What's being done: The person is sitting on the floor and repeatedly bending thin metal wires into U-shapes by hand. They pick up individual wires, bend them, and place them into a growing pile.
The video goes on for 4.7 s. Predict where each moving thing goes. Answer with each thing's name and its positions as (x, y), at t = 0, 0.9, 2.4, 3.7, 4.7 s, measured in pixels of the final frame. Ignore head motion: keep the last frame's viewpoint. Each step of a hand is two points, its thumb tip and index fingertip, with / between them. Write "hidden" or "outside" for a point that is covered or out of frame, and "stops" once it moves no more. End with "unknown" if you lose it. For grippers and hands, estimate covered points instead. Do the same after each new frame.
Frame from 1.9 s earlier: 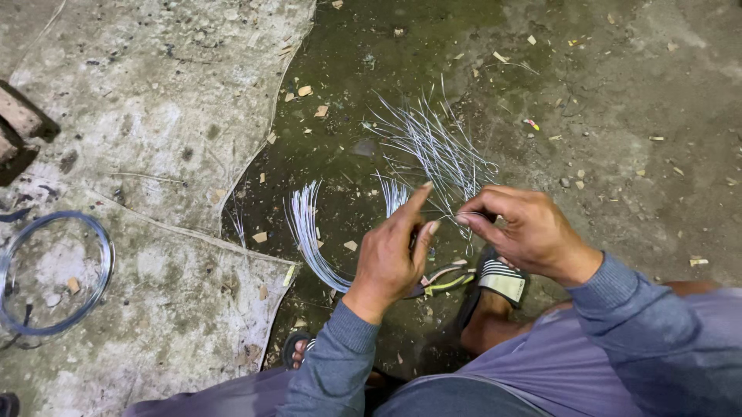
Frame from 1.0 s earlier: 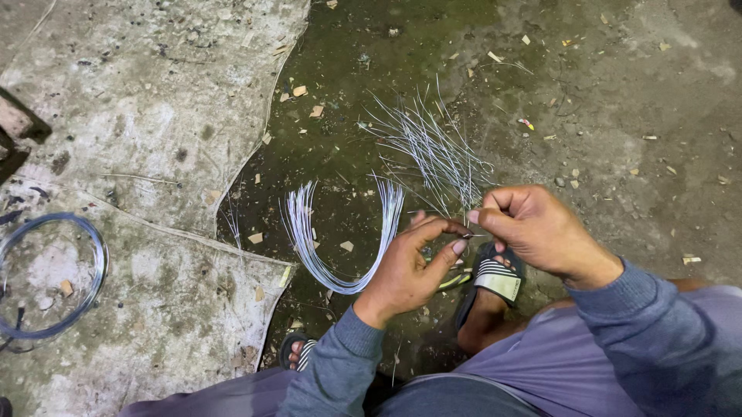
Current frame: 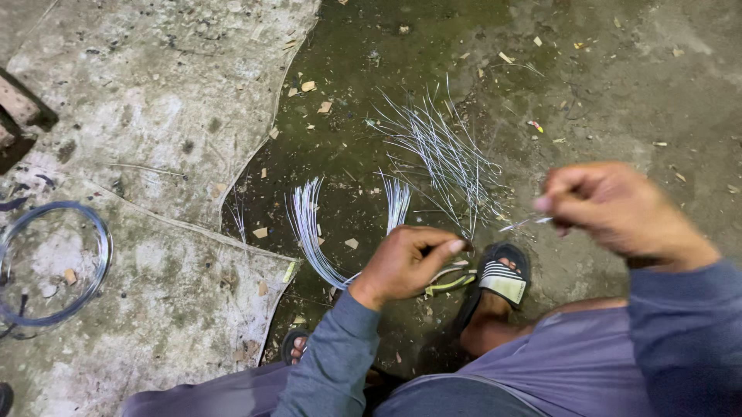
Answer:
thin metal wire: (514, 226) (524, 120) hidden hidden hidden
thin metal wire: hidden hidden hidden (443, 208) (418, 277)
left hand: (458, 246)/(461, 242) (364, 273)/(353, 268) (355, 283)/(354, 286) (443, 233)/(445, 220) (309, 188)/(309, 167)
right hand: (547, 206)/(560, 221) (574, 134)/(568, 137) (481, 210)/(482, 188) (464, 188)/(456, 171) (473, 207)/(458, 177)

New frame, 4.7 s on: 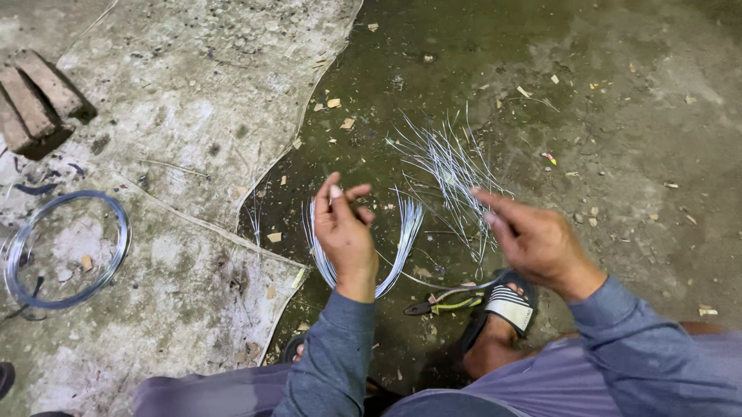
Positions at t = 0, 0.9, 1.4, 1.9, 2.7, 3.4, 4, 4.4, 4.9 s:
thin metal wire: (434, 285) (440, 211) (465, 214) (462, 215) (419, 245) (396, 232) (378, 226) (407, 184) (446, 215)
left hand: (337, 192)/(338, 173) (427, 206)/(430, 194) (463, 222)/(464, 209) (462, 223)/(469, 221) (381, 191)/(392, 191) (253, 193)/(271, 189) (243, 197)/(257, 188) (405, 198)/(395, 190) (465, 229)/(465, 226)
right hand: (491, 222)/(479, 193) (457, 228)/(457, 206) (472, 209)/(472, 196) (469, 210)/(470, 199) (428, 252)/(427, 244) (475, 254)/(482, 246) (482, 253)/(486, 247) (480, 223)/(480, 227) (478, 238)/(478, 236)

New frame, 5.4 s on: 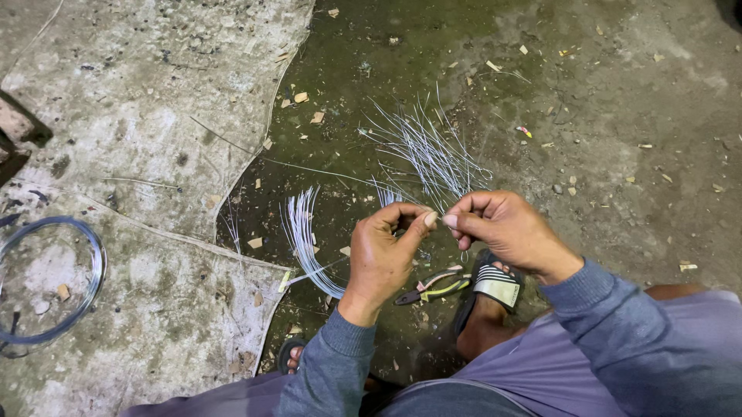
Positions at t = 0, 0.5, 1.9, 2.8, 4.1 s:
thin metal wire: (423, 210) (429, 211) (450, 249) (449, 231) (454, 236)
left hand: (429, 218)/(431, 215) (436, 222)/(432, 221) (445, 246)/(444, 266) (447, 239)/(441, 239) (447, 244)/(449, 235)
right hand: (452, 220)/(449, 228) (447, 223)/(444, 224) (464, 272)/(458, 252) (461, 238)/(456, 238) (467, 236)/(481, 244)

